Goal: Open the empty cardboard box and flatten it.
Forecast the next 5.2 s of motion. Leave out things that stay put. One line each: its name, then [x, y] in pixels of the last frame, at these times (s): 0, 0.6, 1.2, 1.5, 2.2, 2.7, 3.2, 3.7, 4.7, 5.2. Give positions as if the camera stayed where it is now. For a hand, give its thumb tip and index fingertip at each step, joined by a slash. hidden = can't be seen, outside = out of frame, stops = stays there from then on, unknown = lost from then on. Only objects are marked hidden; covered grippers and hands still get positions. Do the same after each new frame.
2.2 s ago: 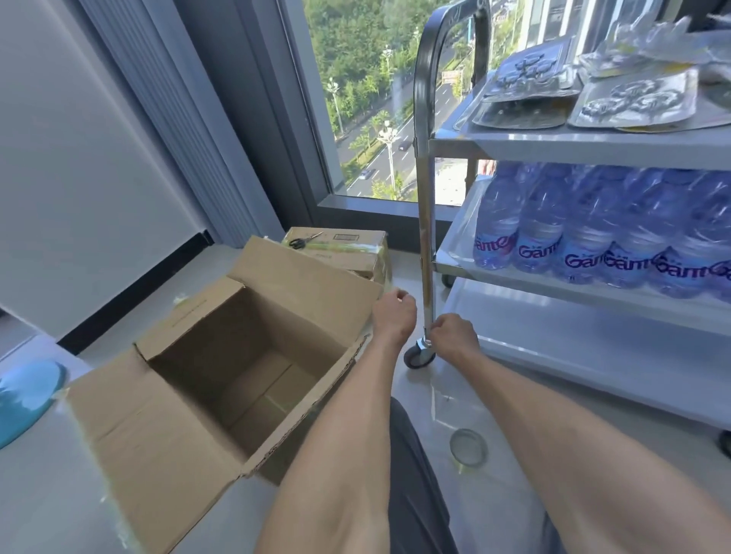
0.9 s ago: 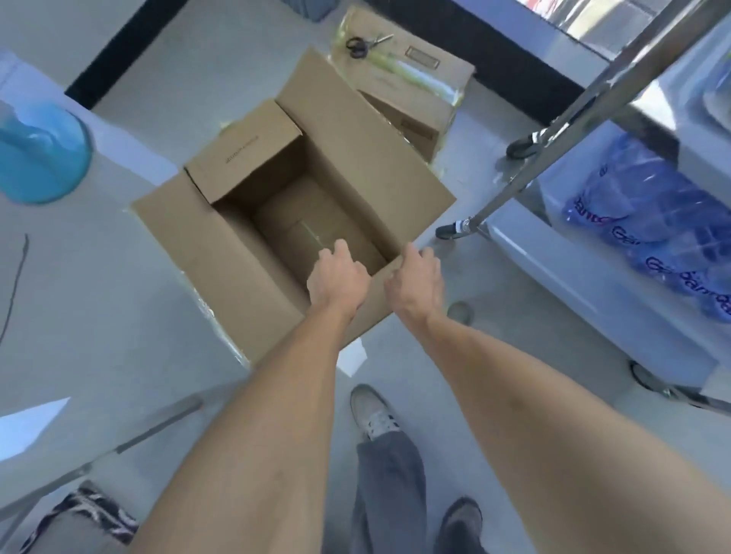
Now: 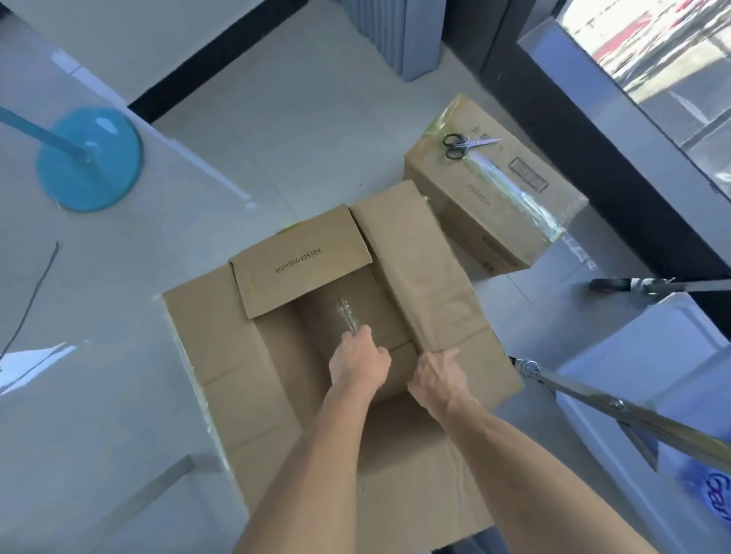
large brown cardboard box: [340, 360] [293, 261] [306, 227] [306, 227] [306, 227] [306, 227] [306, 227] [306, 227] [306, 227] [318, 232]
black-handled scissors: [467, 145] [467, 145] [467, 145] [467, 145] [474, 142] [472, 147] [477, 139] [441, 101] [416, 255] [431, 264]
left hand: [376, 343]/[369, 333] [304, 248]/[298, 241] [355, 144]/[350, 145] [403, 117]/[405, 116] [457, 125]/[458, 126] [462, 143]/[456, 129] [462, 145]/[462, 139] [422, 93]/[427, 97] [369, 220]/[373, 243] [393, 351]/[385, 328]
right hand: [426, 365]/[430, 361] [348, 255]/[370, 235] [382, 189]/[398, 187] [434, 157]/[441, 153] [477, 149]/[483, 147] [493, 186]/[521, 164] [489, 135]/[487, 142] [450, 111]/[441, 109] [419, 278]/[419, 271] [441, 284]/[435, 278]

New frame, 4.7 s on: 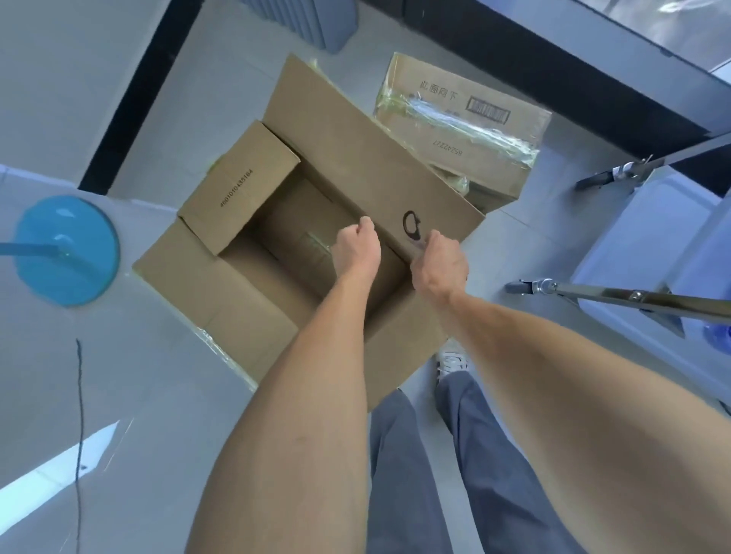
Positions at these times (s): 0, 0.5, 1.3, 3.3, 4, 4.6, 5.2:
large brown cardboard box: [311, 238] [313, 241] [300, 236] [183, 318] [191, 356] [220, 302] [236, 256]
black-handled scissors: [418, 236] [434, 237] [424, 241] [98, 275] [193, 360] [231, 327] [245, 276]
left hand: [366, 225]/[378, 244] [429, 326]/[413, 308] [388, 303]/[380, 301] [205, 454]/[222, 452] [66, 485]/[100, 470] [113, 422]/[145, 412] [193, 381]/[201, 375]
right hand: [431, 258]/[428, 252] [450, 255]/[443, 250] [437, 261]/[429, 254] [150, 292]/[138, 289] [208, 380]/[207, 364] [243, 347]/[248, 336] [270, 298]/[265, 286]

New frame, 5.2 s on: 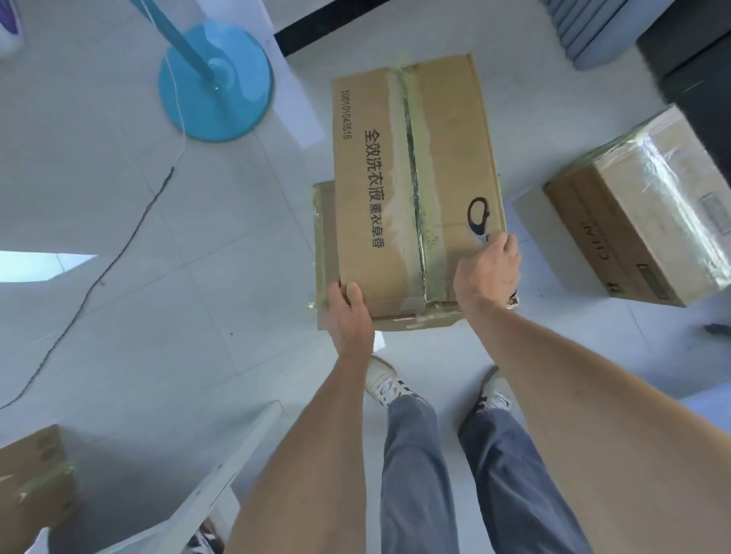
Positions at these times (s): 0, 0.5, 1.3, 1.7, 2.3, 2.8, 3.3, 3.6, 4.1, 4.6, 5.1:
large brown cardboard box: [413, 194] [422, 193] [411, 159] [388, 139] [392, 142] [414, 163] [434, 181] [439, 187] [432, 198] [430, 214] [447, 232]
black-handled scissors: [481, 226] [441, 238] [424, 100] [398, 56] [399, 69] [405, 115] [421, 225] [426, 221] [426, 265] [426, 311] [430, 333]
left hand: [349, 287]/[350, 285] [377, 292]/[361, 288] [361, 137]/[346, 104] [375, 97]/[376, 68] [373, 96]/[375, 69] [369, 113]/[380, 71] [395, 179]/[402, 146] [394, 220]/[367, 187] [369, 260]/[343, 262] [368, 268]/[345, 267] [392, 255]/[359, 237]
right hand: [492, 261]/[487, 247] [456, 255]/[452, 251] [433, 119]/[427, 119] [403, 71]/[400, 74] [406, 90]/[403, 83] [412, 134]/[406, 135] [429, 246]/[421, 243] [434, 241]/[423, 240] [438, 282]/[426, 281] [436, 338]/[424, 339] [431, 363]/[424, 358]

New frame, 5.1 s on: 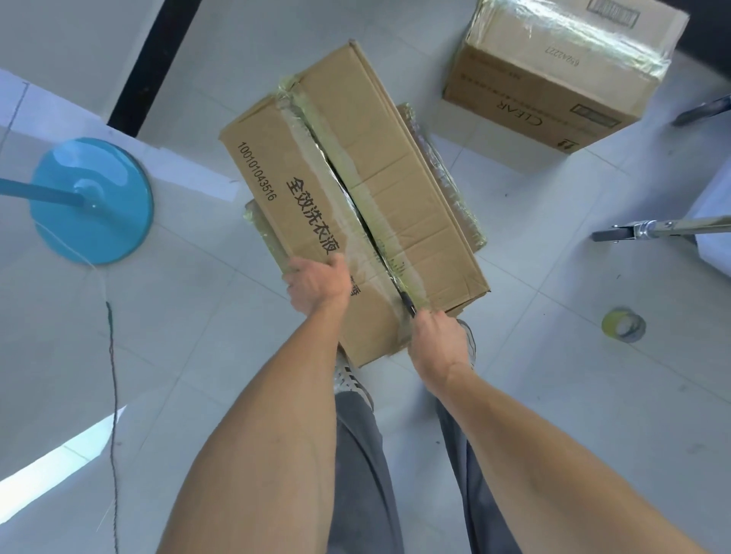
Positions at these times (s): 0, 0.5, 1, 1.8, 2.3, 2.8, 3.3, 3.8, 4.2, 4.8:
large brown cardboard box: [354, 206] [358, 200] [356, 187] [312, 179] [305, 191] [305, 191] [305, 191] [306, 191] [308, 197] [305, 205]
black-handled scissors: [411, 307] [410, 298] [429, 301] [435, 343] [410, 251] [395, 261] [386, 278] [390, 318] [396, 330] [375, 326]
left hand: [327, 258]/[286, 261] [391, 263]/[307, 254] [378, 235]/[290, 240] [332, 230]/[269, 242] unknown
right hand: [429, 335]/[421, 334] [415, 320]/[416, 315] [425, 323]/[422, 321] [438, 366]/[437, 364] [400, 275]/[414, 257] [431, 266]/[440, 253] [392, 296]/[399, 289] [401, 344]/[402, 338] [405, 349]/[408, 335] [378, 341]/[383, 329]

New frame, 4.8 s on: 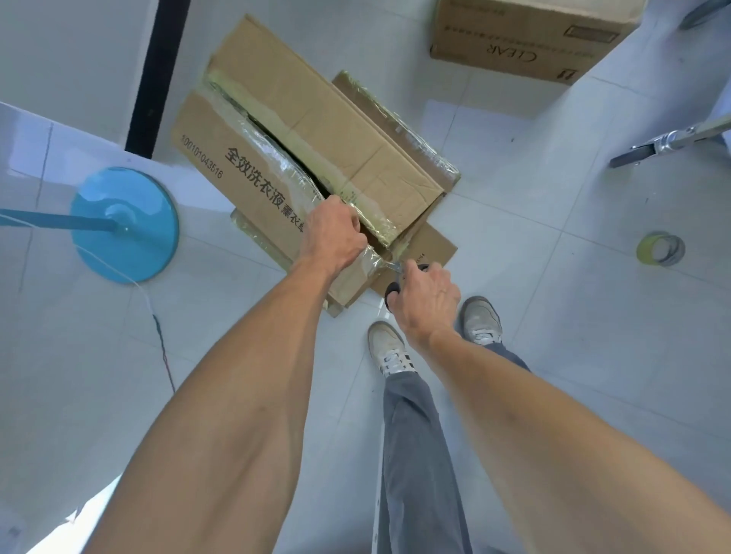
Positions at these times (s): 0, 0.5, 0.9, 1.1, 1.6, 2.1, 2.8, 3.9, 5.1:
large brown cardboard box: [314, 162] [316, 172] [305, 157] [279, 148] [257, 128] [225, 71] [235, 70] [231, 82] [253, 105]
black-handled scissors: [400, 274] [452, 252] [414, 184] [359, 135] [245, 61] [213, 6] [204, 21] [182, 45] [225, 45]
left hand: [344, 234]/[356, 239] [349, 254]/[360, 237] [336, 229]/[346, 228] [318, 213]/[330, 214] [256, 161]/[268, 163] [252, 76]/[251, 112] [246, 86]/[250, 101] [198, 122]/[161, 139] [277, 135]/[209, 172]
right hand: [405, 287]/[409, 276] [452, 265]/[456, 267] [406, 193]/[421, 197] [373, 159]/[374, 150] [261, 64]/[260, 60] [251, 5]/[224, 5] [236, 6]/[208, 19] [211, 27]/[186, 45] [242, 42]/[233, 34]

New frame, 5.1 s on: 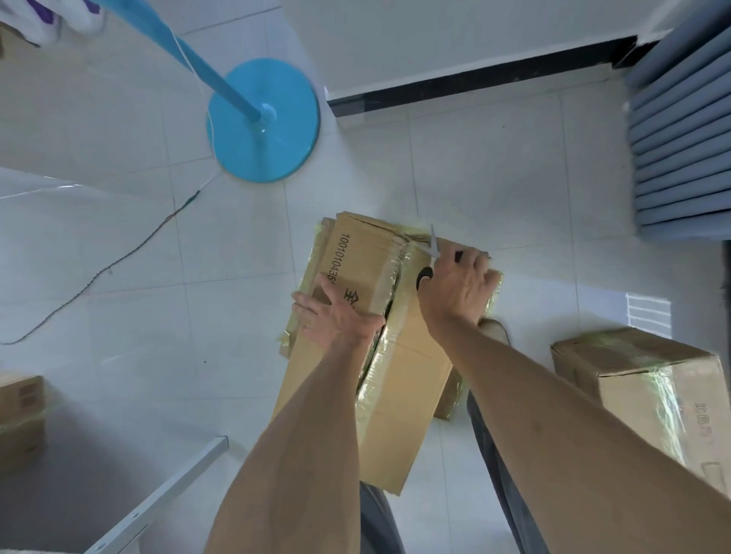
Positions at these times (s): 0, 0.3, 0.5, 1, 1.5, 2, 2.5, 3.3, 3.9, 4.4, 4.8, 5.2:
large brown cardboard box: [377, 343] [379, 337] [381, 339] [383, 340] [384, 340] [384, 341] [380, 342] [379, 338] [378, 339] [374, 339] [385, 316] [385, 316]
black-handled scissors: [433, 257] [409, 325] [366, 324] [378, 306] [385, 273] [382, 281] [387, 262] [407, 328] [403, 311] [440, 334] [635, 433] [717, 529]
left hand: [381, 323]/[318, 276] [343, 312]/[299, 273] [314, 302]/[286, 261] [319, 264]/[293, 227] [330, 278]/[309, 238] [320, 276]/[301, 239] [369, 301]/[337, 246] [391, 319]/[338, 255] [330, 302]/[319, 259] [381, 309]/[387, 283] [569, 386]/[559, 392] [638, 418]/[633, 390]
right hand: [441, 276]/[447, 258] [390, 329]/[407, 332] [360, 308]/[367, 319] [373, 282]/[378, 296] [382, 259]/[386, 273] [379, 274]/[383, 277] [380, 243]/[390, 263] [397, 324]/[410, 334] [395, 320]/[407, 322] [430, 342]/[438, 347] [624, 448]/[618, 447] [716, 547]/[703, 537]

